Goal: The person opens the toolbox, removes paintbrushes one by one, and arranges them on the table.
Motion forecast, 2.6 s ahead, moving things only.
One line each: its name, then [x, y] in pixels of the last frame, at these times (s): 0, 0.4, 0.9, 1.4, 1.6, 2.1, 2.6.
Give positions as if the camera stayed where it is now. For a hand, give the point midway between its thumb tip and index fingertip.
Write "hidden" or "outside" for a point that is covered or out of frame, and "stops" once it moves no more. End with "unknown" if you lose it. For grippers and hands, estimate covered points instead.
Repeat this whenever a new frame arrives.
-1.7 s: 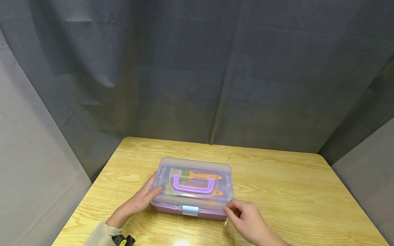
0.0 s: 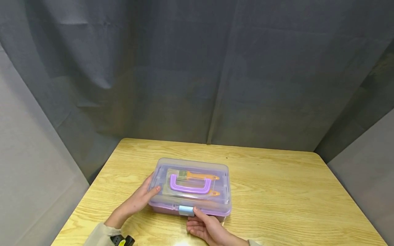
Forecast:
right hand: [197, 212] [197, 212] [196, 211] [196, 212] [195, 213] [195, 219] [213, 219]

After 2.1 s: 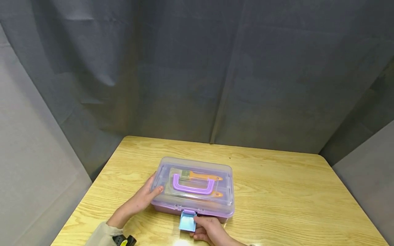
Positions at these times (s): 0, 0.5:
right hand: [197, 219] [216, 220]

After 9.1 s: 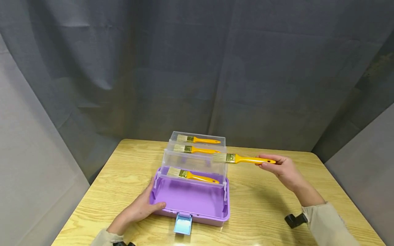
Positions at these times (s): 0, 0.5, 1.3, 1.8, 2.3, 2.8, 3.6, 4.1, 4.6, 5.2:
yellow-handled paintbrush: [244, 159] [264, 167] [259, 180] [252, 187] [245, 187] [242, 187] [242, 186] [242, 190] stops
right hand: [263, 159] [281, 168] [273, 183] [263, 192] [254, 195] [249, 194] [248, 193] [251, 193] [240, 173] [222, 175]

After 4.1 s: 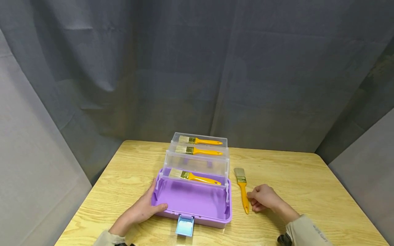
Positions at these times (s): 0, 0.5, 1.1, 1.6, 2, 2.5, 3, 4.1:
yellow-handled paintbrush: [195, 178] [195, 178] [195, 178] [195, 178] [195, 178] [193, 177] [190, 176] [187, 171]
right hand: [254, 195] [242, 174] [224, 176] [219, 179] [218, 179] [216, 177] [215, 174] [202, 168]

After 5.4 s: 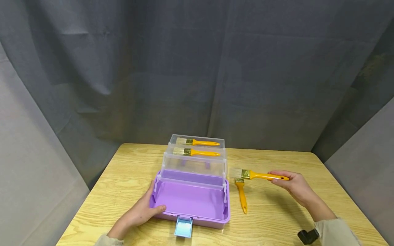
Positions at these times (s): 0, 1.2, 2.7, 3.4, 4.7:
yellow-handled paintbrush: [259, 176] [275, 177] [258, 187] stops
right hand: [273, 175] [288, 176] [265, 192] [265, 195] [229, 153]

